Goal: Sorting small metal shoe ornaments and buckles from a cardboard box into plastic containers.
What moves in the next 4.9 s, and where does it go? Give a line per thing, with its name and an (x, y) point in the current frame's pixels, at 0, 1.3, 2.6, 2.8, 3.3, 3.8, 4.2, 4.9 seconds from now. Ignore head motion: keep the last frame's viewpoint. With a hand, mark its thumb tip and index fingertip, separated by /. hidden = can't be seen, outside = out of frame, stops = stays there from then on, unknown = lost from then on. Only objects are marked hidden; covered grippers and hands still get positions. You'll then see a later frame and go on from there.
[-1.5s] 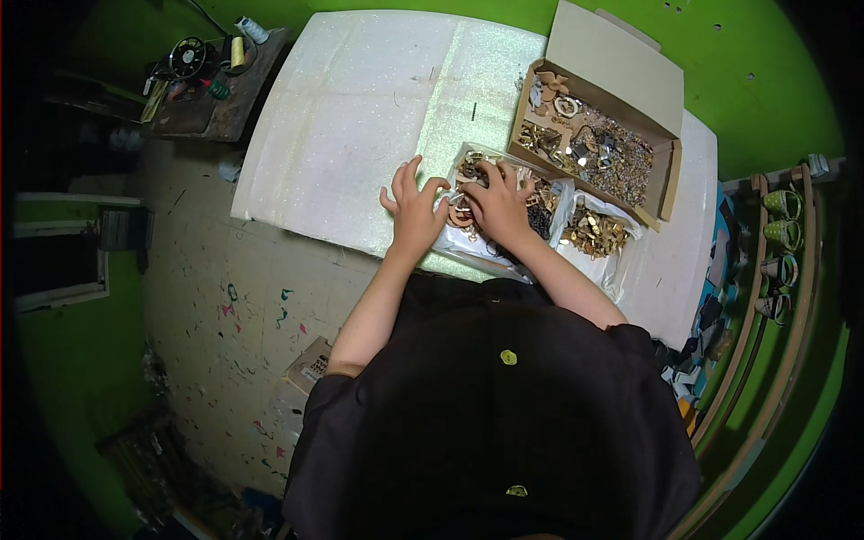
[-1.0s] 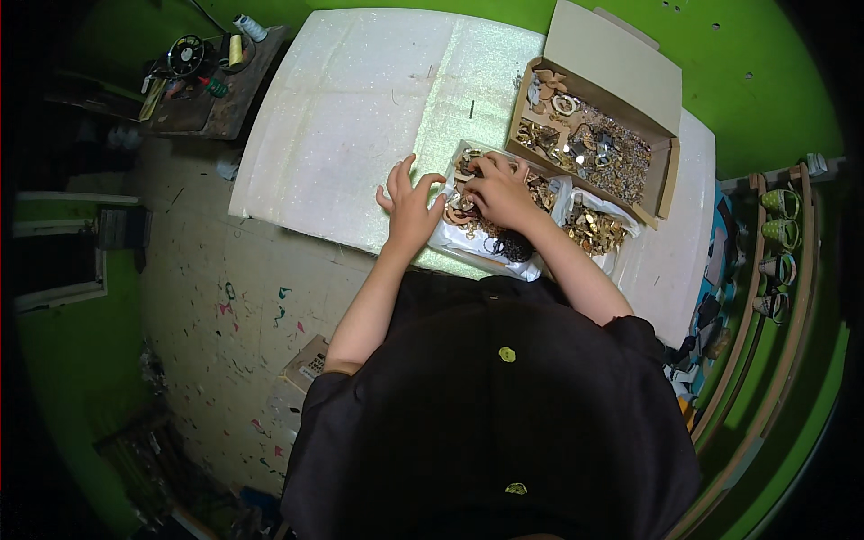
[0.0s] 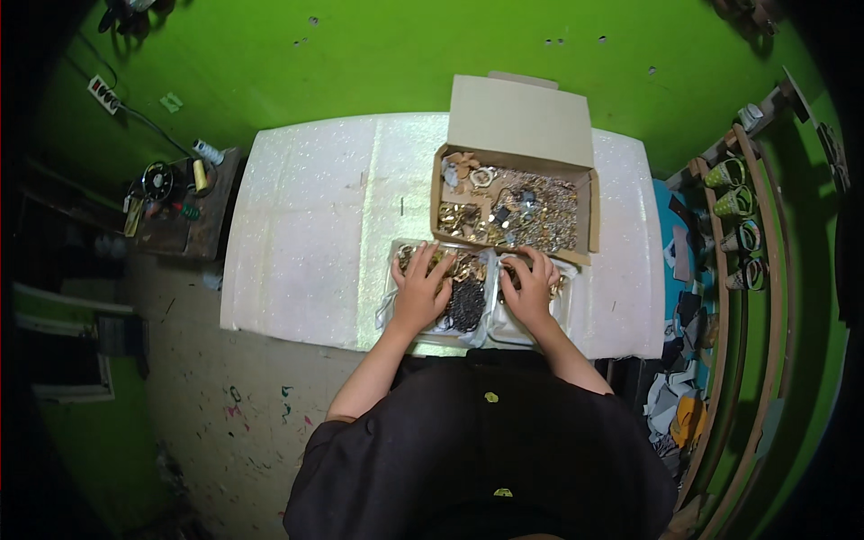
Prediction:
gold rectangular frame buckle: hidden hidden (437, 212) (439, 211) (442, 209) (415, 234) (394, 295) hidden
gold oval buckle: hidden hidden hidden hidden (487, 206) (508, 199) (471, 236) (448, 260)
left hand: (447, 285)/(451, 257) (464, 273)/(462, 239) (436, 221)/(431, 222) (435, 221)/(430, 221) (437, 218)/(431, 218) (408, 245)/(404, 243) (398, 296)/(393, 294) (405, 294)/(398, 299)
right hand: (504, 276)/(505, 264) (466, 218)/(461, 206) (472, 218)/(467, 201) (479, 220)/(470, 203) (490, 220)/(489, 214) (510, 209)/(509, 206) (479, 236)/(477, 233) (454, 270)/(455, 270)

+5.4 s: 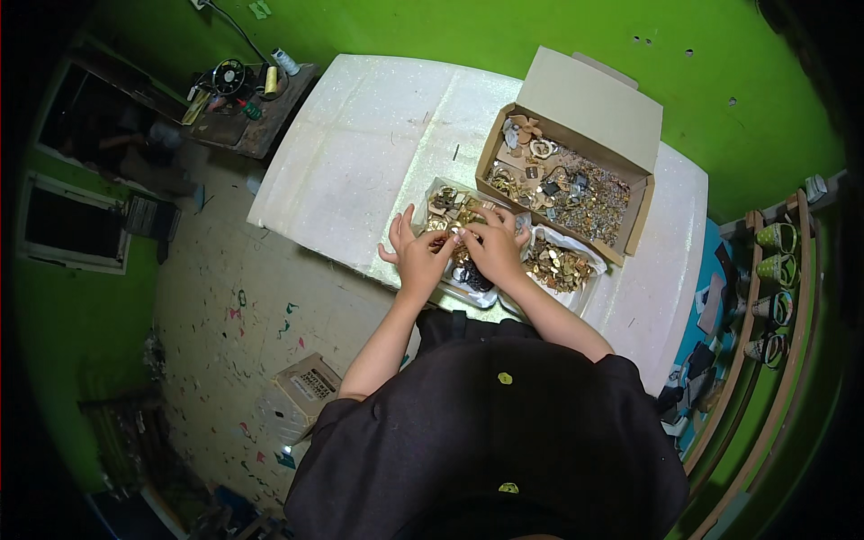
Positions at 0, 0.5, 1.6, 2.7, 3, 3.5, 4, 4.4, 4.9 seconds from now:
chunky gold link ornament: hidden hidden hidden (500, 181) (502, 180) (498, 175) (504, 190) (527, 195) (510, 200)
gold loop buckle: hidden hidden hidden hidden hidden (506, 183) (537, 175) (593, 198) (583, 199)
left hand: (458, 243)/(446, 237) (451, 246)/(443, 243) (455, 216)/(454, 202) (489, 182)/(492, 173) (488, 189)/(495, 178) (494, 188)/(486, 178) (503, 200)/(495, 188) (524, 210)/(517, 199) (507, 218)/(499, 207)
right hand: (465, 235)/(466, 233) (462, 240)/(462, 237) (512, 224)/(510, 211) (534, 200)/(541, 188) (535, 200)/(542, 186) (513, 207)/(507, 205) (549, 185)/(549, 183) (595, 200)/(597, 200) (585, 200)/(582, 202)

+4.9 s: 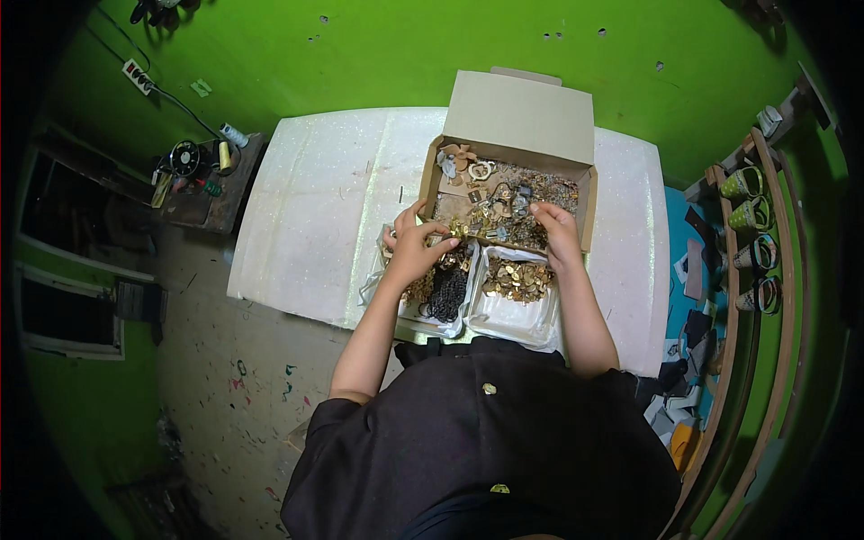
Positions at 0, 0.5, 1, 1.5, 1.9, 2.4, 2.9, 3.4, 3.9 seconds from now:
chunky gold link ornament: (455, 229) (428, 247) (371, 278) (368, 275) (385, 287) (381, 288) (369, 288) (389, 279) (397, 273)
gold loop buckle: (528, 209) (492, 219) (402, 274) (399, 269) hidden hidden hidden hidden hidden
left hand: (456, 247)/(446, 238) (427, 259)/(419, 253) (373, 293)/(365, 286) (366, 289)/(362, 282) (388, 305)/(387, 294) (372, 288)/(375, 289) (362, 290)/(365, 290) (384, 274)/(385, 276) (390, 274)/(387, 269)
right hand: (530, 210)/(528, 212) (500, 229)/(501, 225) (420, 286)/(414, 278) (419, 280)/(407, 273) (397, 284)/(397, 275) (412, 263)/(420, 260) (407, 264)/(413, 260) (391, 300)/(387, 270) (401, 291)/(402, 266)

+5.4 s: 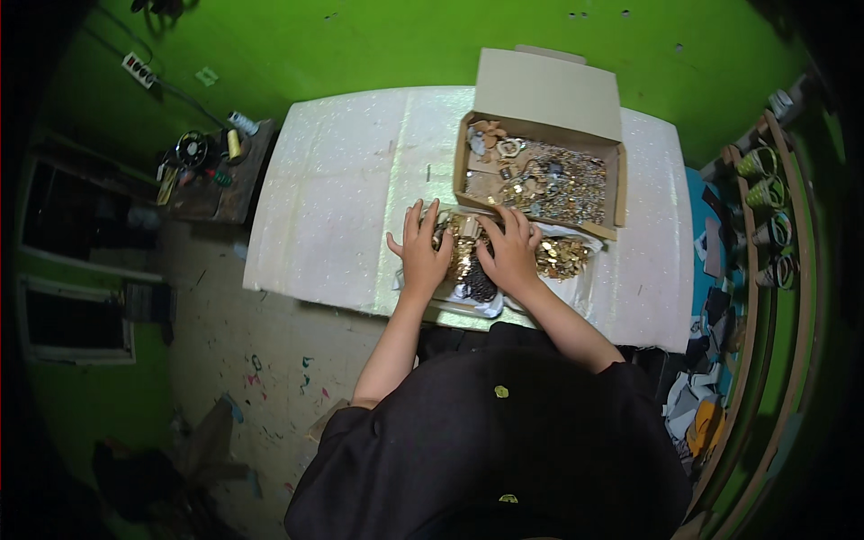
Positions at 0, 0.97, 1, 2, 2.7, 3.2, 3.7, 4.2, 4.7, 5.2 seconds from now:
small metal clasp: hidden hidden hidden (529, 181) (546, 180) (558, 201) (524, 221) (503, 238) hidden hidden
small gold buckle: hidden hidden hidden hidden (508, 176) (486, 199) (489, 236) hidden hidden hidden
left hand: (449, 236)/(437, 205) (470, 181)/(460, 151) (470, 182)/(459, 151) (489, 189)/(487, 170) (500, 188)/(498, 187) (489, 206)/(477, 208) (489, 246)/(484, 234) (497, 251)/(491, 247) (489, 237)/(481, 227) (457, 231)/(449, 210)
right hand: (481, 245)/(481, 220) (521, 165)/(516, 158) (519, 168)/(514, 161) (520, 187)/(523, 185) (552, 191)/(553, 186) (555, 203)/(561, 206) (525, 225)/(530, 225) (506, 240)/(511, 240) (529, 230)/(533, 230) (514, 238)/(509, 221)

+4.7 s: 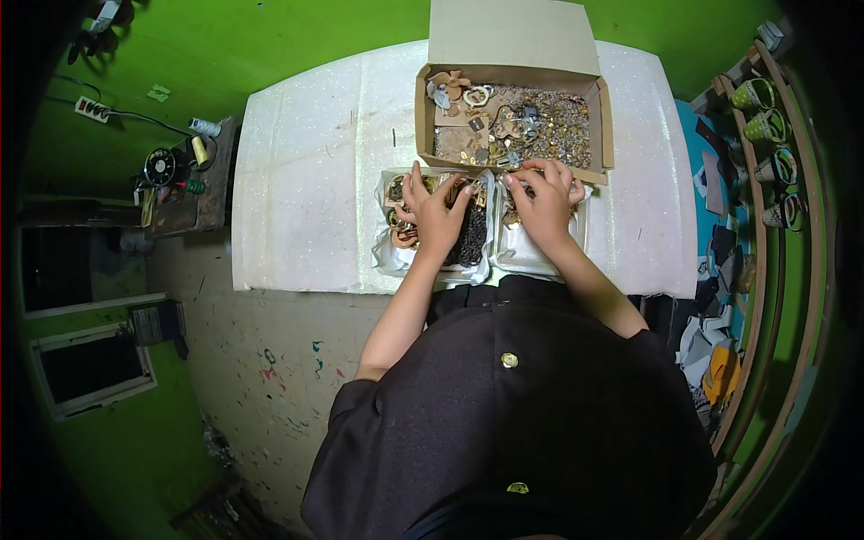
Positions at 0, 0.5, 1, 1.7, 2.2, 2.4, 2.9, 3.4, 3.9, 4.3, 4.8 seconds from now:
shiny gold ornament: hidden hidden hidden hidden hidden (477, 115) (499, 104) (474, 179) (437, 221) (409, 235) (416, 246)
left hand: (468, 195)/(459, 186) (432, 194)/(419, 173) (454, 190)/(442, 158) (472, 191)/(463, 159) (473, 195)/(464, 162) unknown
right hand: (509, 183)/(514, 182) (495, 193)/(487, 175) (521, 175)/(519, 154) (510, 124)/(504, 109) (486, 122)/(473, 111) (486, 121)/(475, 116) (495, 106)/(490, 104) (481, 172)/(468, 178) (455, 218)/(452, 216) (481, 220)/(474, 211) (505, 219)/(499, 213)

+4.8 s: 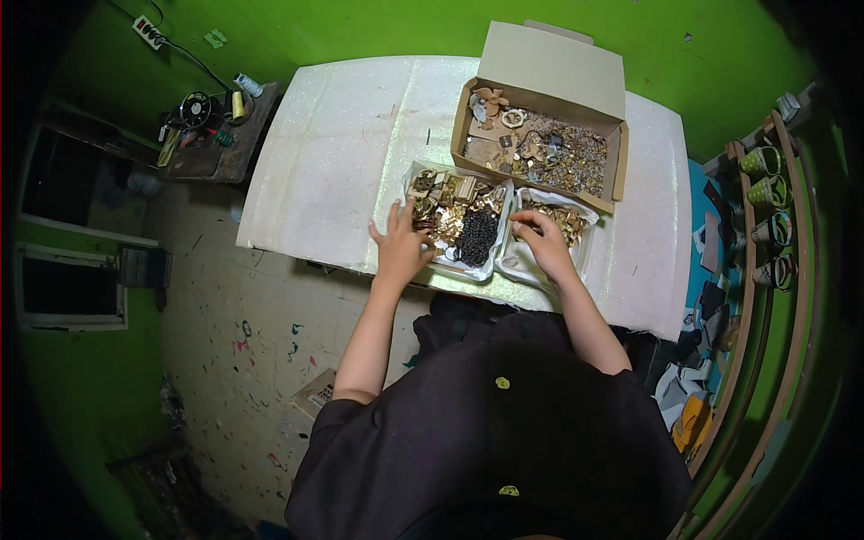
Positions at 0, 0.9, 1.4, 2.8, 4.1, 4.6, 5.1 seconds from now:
left hand: (432, 258)/(429, 246) (419, 216)/(411, 200) (475, 183)/(475, 151) (511, 159)/(509, 153) (493, 139)/(492, 133) (472, 124)/(467, 128) (474, 123)/(469, 125)
right hand: (516, 228)/(510, 223) (530, 227)/(525, 219) (557, 199)/(558, 188) (531, 166)/(534, 158) (570, 171)/(573, 158) (522, 137)/(534, 128) (521, 140)/(530, 140)

